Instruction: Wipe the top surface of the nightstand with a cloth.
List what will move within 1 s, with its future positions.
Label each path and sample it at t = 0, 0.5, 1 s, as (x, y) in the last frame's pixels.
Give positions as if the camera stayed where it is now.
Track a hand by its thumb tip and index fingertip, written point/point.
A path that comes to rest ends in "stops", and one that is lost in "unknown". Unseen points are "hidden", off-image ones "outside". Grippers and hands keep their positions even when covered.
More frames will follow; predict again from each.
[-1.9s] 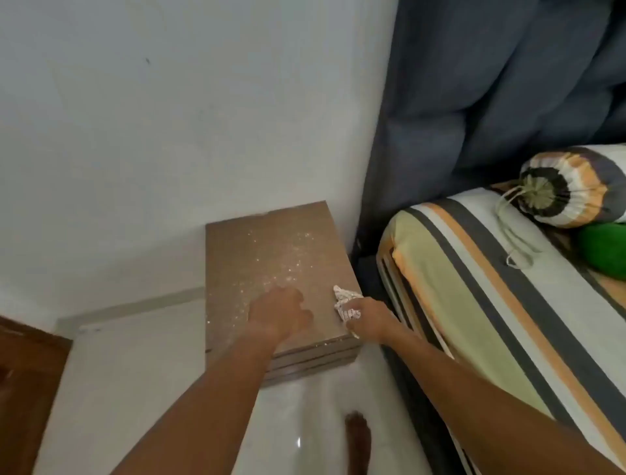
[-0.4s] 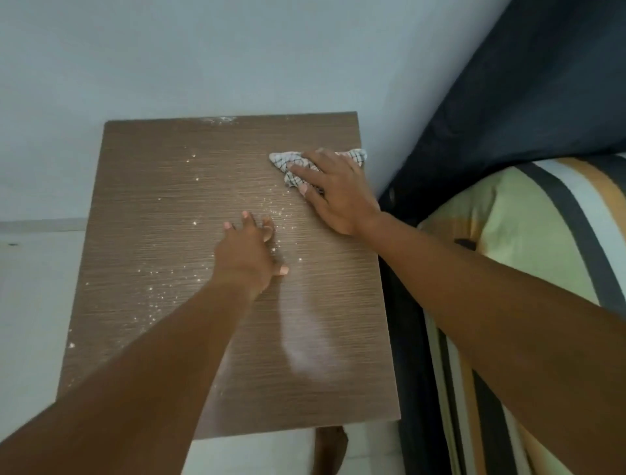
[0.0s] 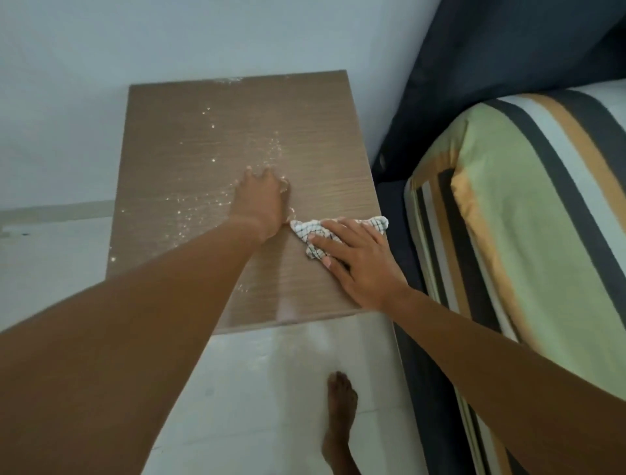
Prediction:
checkered cleaning cloth: (323, 235) (321, 314) (339, 152)
left hand: (283, 205)/(276, 189) (290, 262)/(277, 238) (271, 218)/(263, 190)
right hand: (327, 257)/(314, 239) (344, 327)/(318, 313) (343, 164)/(341, 130)

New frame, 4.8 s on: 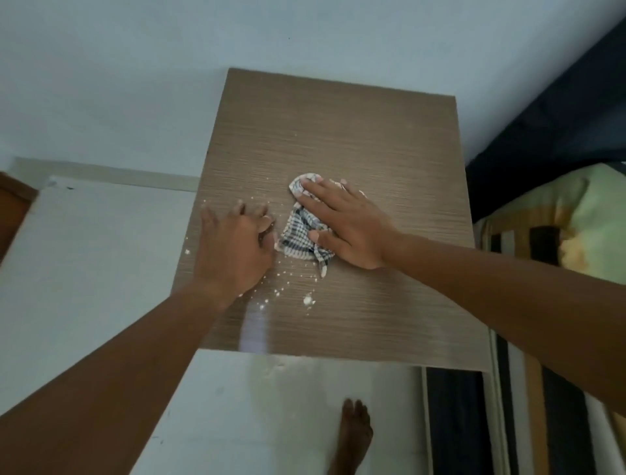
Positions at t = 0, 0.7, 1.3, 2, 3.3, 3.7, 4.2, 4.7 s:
checkered cleaning cloth: (305, 225) (288, 319) (317, 113) (266, 142) (245, 159) (240, 98) (199, 182) (158, 323)
left hand: (274, 233)/(274, 215) (268, 256)/(256, 263) (250, 189)/(235, 172) (250, 187)/(232, 156) (199, 217)/(183, 202) (200, 209)/(195, 205) (188, 209)/(193, 217) (90, 324)/(134, 343)
right hand: (311, 229)/(302, 191) (311, 326)/(289, 292) (328, 105)/(331, 89) (273, 141)/(262, 117) (261, 145)/(258, 127) (248, 92)/(253, 75) (195, 166)/(195, 153) (153, 335)/(154, 311)

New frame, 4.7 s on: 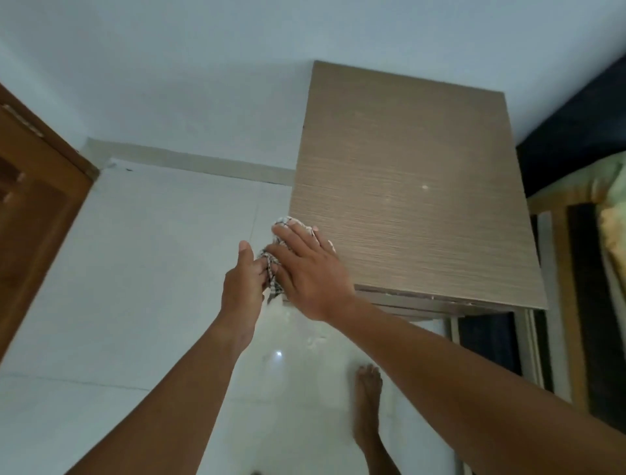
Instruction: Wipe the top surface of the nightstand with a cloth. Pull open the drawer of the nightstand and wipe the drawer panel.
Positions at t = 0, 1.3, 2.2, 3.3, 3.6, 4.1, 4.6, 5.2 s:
checkered cleaning cloth: (278, 257) (338, 168) (472, 193) (323, 200) (309, 168) (288, 261) (342, 273) (503, 308)
left hand: (246, 243)/(279, 260) (320, 203)/(321, 203) (376, 229)/(343, 203) (287, 262)/(285, 251) (281, 259)/(281, 246) (273, 272)/(286, 267) (308, 306)/(294, 274) (442, 336)/(450, 309)
right hand: (277, 264)/(271, 248) (323, 188)/(320, 166) (456, 197)/(470, 181) (322, 204)/(332, 178) (305, 169)/(309, 149) (290, 271)/(279, 246) (344, 291)/(337, 265) (518, 314)/(512, 305)

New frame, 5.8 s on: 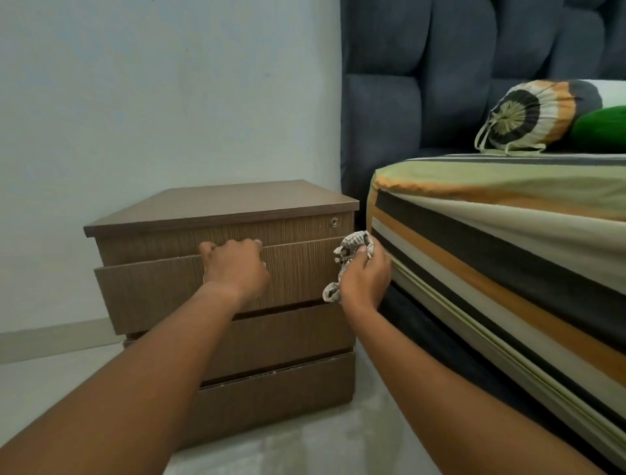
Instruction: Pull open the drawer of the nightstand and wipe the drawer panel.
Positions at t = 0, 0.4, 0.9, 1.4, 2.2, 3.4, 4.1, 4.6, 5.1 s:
checkered cleaning cloth: (348, 258) (317, 258) (154, 284) (115, 303) (219, 277) (281, 237) (358, 214) (376, 252) (279, 273)
wood-grain nightstand drawer: (240, 286) (236, 293) (253, 289) (232, 291) (239, 287) (237, 290) (231, 289) (233, 286) (232, 283)
left hand: (263, 255)/(261, 246) (258, 256)/(262, 240) (62, 275)/(101, 283) outside/(92, 275) (194, 266)/(192, 265) (264, 252)/(260, 251) (262, 252)/(259, 252) (275, 279)/(252, 242) (173, 309)/(133, 284)
right hand: (367, 247)/(369, 234) (324, 241)/(326, 251) (166, 269)/(174, 269) (119, 339)/(84, 304) (223, 292)/(219, 252) (294, 224)/(299, 221) (347, 217)/(345, 218) (401, 247)/(399, 248) (263, 310)/(250, 277)

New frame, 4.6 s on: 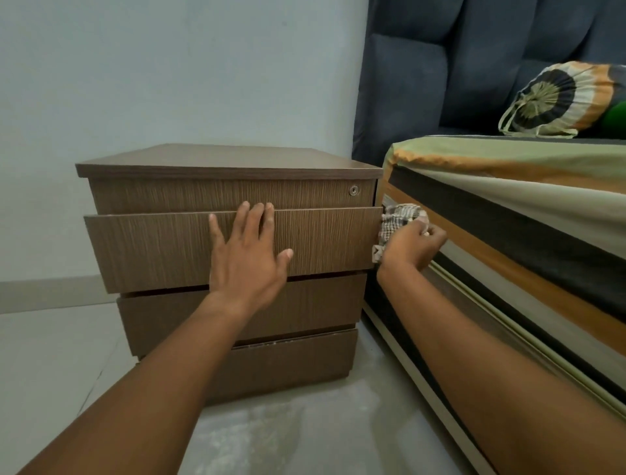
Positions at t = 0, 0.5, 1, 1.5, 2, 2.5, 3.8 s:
checkered cleaning cloth: (397, 225) (290, 239) (136, 291) (255, 281) (364, 283) (347, 292) (298, 328)
wood-grain nightstand drawer: (249, 313) (249, 313) (249, 313) (249, 313) (249, 325) stops
left hand: (290, 243)/(266, 201) (174, 267)/(131, 237) (96, 324)/(120, 309) (189, 322)/(185, 292) (215, 319)/(189, 320) (252, 301)/(249, 287) (197, 307)/(195, 284)
right hand: (426, 222)/(423, 222) (270, 277)/(259, 241) (148, 333)/(105, 300) (246, 322)/(230, 283) (369, 291)/(362, 279) (318, 305)/(346, 280) (301, 325)/(305, 311)

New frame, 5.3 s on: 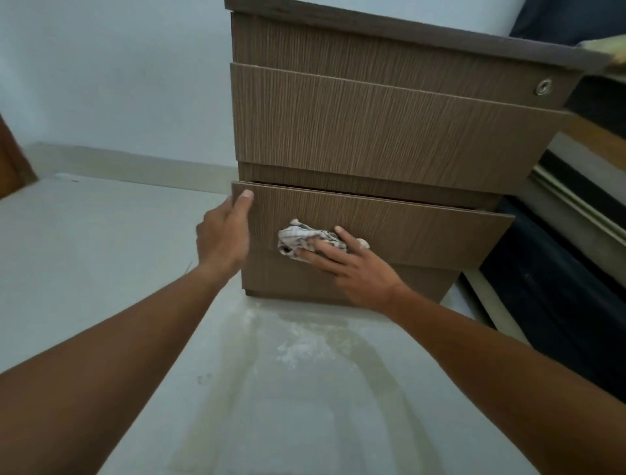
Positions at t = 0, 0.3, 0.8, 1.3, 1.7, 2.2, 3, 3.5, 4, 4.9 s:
checkered cleaning cloth: (308, 242) (372, 251) (418, 267) (413, 267) (380, 266) (419, 294) (384, 311) (376, 272) (291, 271) (267, 300)
wood-grain nightstand drawer: (347, 284) (347, 284) (347, 284) (348, 279) (341, 283) (349, 299) (345, 291) (348, 292) (352, 292) (348, 287)
left hand: (241, 187)/(252, 203) (267, 227)/(231, 205) (322, 265)/(265, 231) (337, 289)/(342, 249) (327, 275)/(338, 259) (339, 280)/(331, 274) (336, 263)/(341, 263) (296, 255)/(299, 240) (246, 254)/(258, 256) (247, 258)/(250, 250)
right hand: (345, 279)/(326, 264) (396, 286)/(366, 264) (416, 291)/(418, 251) (402, 282)/(419, 252) (385, 293)/(380, 256) (414, 304)/(429, 280) (378, 310)/(375, 310) (379, 293)/(384, 258) (314, 281)/(307, 257) (291, 319)/(269, 300)

